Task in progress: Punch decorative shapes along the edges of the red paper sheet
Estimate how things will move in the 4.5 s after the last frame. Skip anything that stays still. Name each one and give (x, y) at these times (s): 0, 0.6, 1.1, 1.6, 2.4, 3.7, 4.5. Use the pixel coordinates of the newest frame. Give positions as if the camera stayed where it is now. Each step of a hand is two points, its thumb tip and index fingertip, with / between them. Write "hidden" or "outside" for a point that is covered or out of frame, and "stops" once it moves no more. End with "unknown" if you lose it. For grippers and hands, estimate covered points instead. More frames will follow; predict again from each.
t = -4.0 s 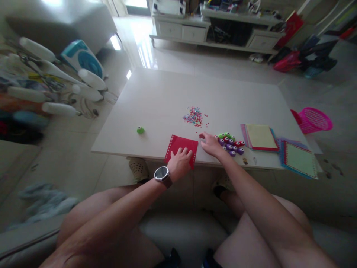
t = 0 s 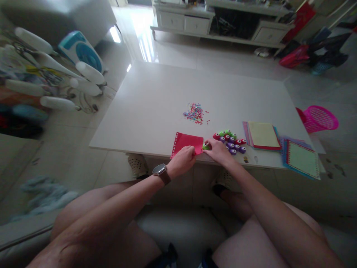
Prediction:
red paper sheet: (187, 146) (187, 149) (187, 149) (186, 149) (188, 149) (181, 150) (181, 150)
green craft punch: (206, 147) (203, 148) (202, 148) (201, 148) (204, 147) hidden (216, 152)
left hand: (193, 156)/(194, 158) (191, 161)/(196, 153) (191, 161)/(197, 152) (191, 160)/(199, 147) (193, 161)/(200, 145) (187, 159)/(193, 151) (190, 154)/(194, 139)
right hand: (204, 150)/(204, 146) (204, 147)/(204, 147) (202, 147)/(201, 148) (201, 147)/(200, 148) (202, 147)/(202, 146) (209, 146)/(203, 138) (218, 147)/(214, 143)

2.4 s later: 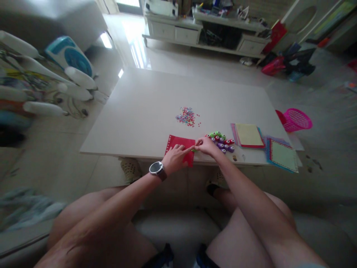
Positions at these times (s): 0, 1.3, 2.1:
red paper sheet: (180, 150) (173, 149) (173, 149)
green craft punch: (196, 147) hidden (205, 148)
left hand: (186, 161)/(192, 146) (180, 159)/(186, 151) (183, 154)/(186, 140)
right hand: (194, 147)/(194, 147) (200, 146)/(194, 139) (207, 146)/(203, 142)

